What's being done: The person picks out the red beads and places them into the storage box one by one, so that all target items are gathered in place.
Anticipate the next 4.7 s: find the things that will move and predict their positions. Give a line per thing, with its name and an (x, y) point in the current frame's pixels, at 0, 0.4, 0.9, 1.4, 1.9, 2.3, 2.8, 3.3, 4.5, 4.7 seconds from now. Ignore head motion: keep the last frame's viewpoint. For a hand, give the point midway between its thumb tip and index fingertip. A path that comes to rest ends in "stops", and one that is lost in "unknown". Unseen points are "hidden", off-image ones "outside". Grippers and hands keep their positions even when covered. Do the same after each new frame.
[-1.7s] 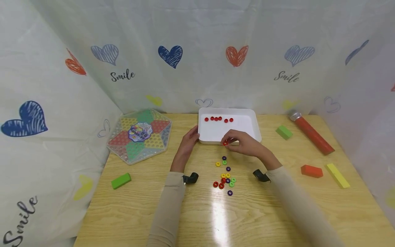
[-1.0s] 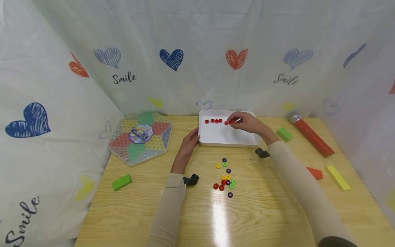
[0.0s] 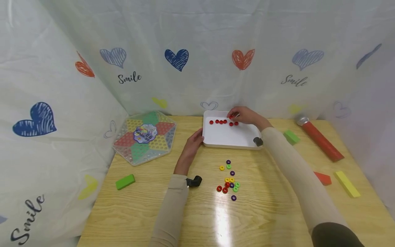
red bead: (219, 189) (219, 189) (219, 189) (219, 189) (219, 189) (219, 189) (219, 189) (220, 189) (231, 152) (232, 146)
right hand: (229, 119) (227, 121) (226, 122) (228, 122) (223, 146) (219, 171) (218, 190) (217, 194) (228, 156) (230, 149)

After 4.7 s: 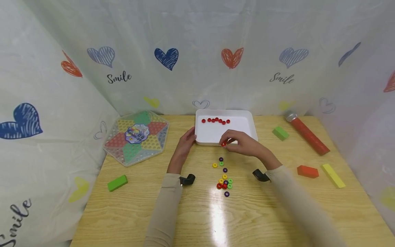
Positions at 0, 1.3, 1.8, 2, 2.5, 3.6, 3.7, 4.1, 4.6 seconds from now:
red bead: (223, 144) (223, 122) (219, 123) stops
right hand: (221, 146) (219, 122) (217, 124) (216, 124) (216, 125) (215, 139) (216, 145) (217, 176) (217, 190)

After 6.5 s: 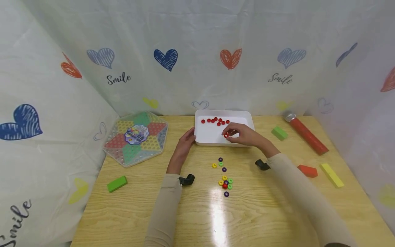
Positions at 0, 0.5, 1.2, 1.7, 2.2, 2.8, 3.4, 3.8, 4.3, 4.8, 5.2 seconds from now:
red bead: (226, 135) (223, 123) (216, 122) stops
red bead: (225, 186) (225, 186) (225, 186) (225, 186) (225, 186) (225, 186) (225, 186) (225, 186) (225, 187) (226, 173) (226, 147)
right hand: (224, 138) (221, 126) (213, 124) (212, 127) (213, 127) (221, 150) (227, 182) (223, 192) (221, 194) (224, 177) (223, 150)

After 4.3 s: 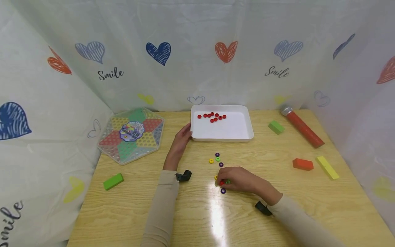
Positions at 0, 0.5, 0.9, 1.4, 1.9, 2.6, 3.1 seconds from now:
red bead: (222, 183) (223, 169) (223, 143) (212, 121) (208, 115) (205, 119) (206, 119)
right hand: (217, 189) (220, 173) (220, 146) (213, 123) (206, 116) (201, 120) (203, 118)

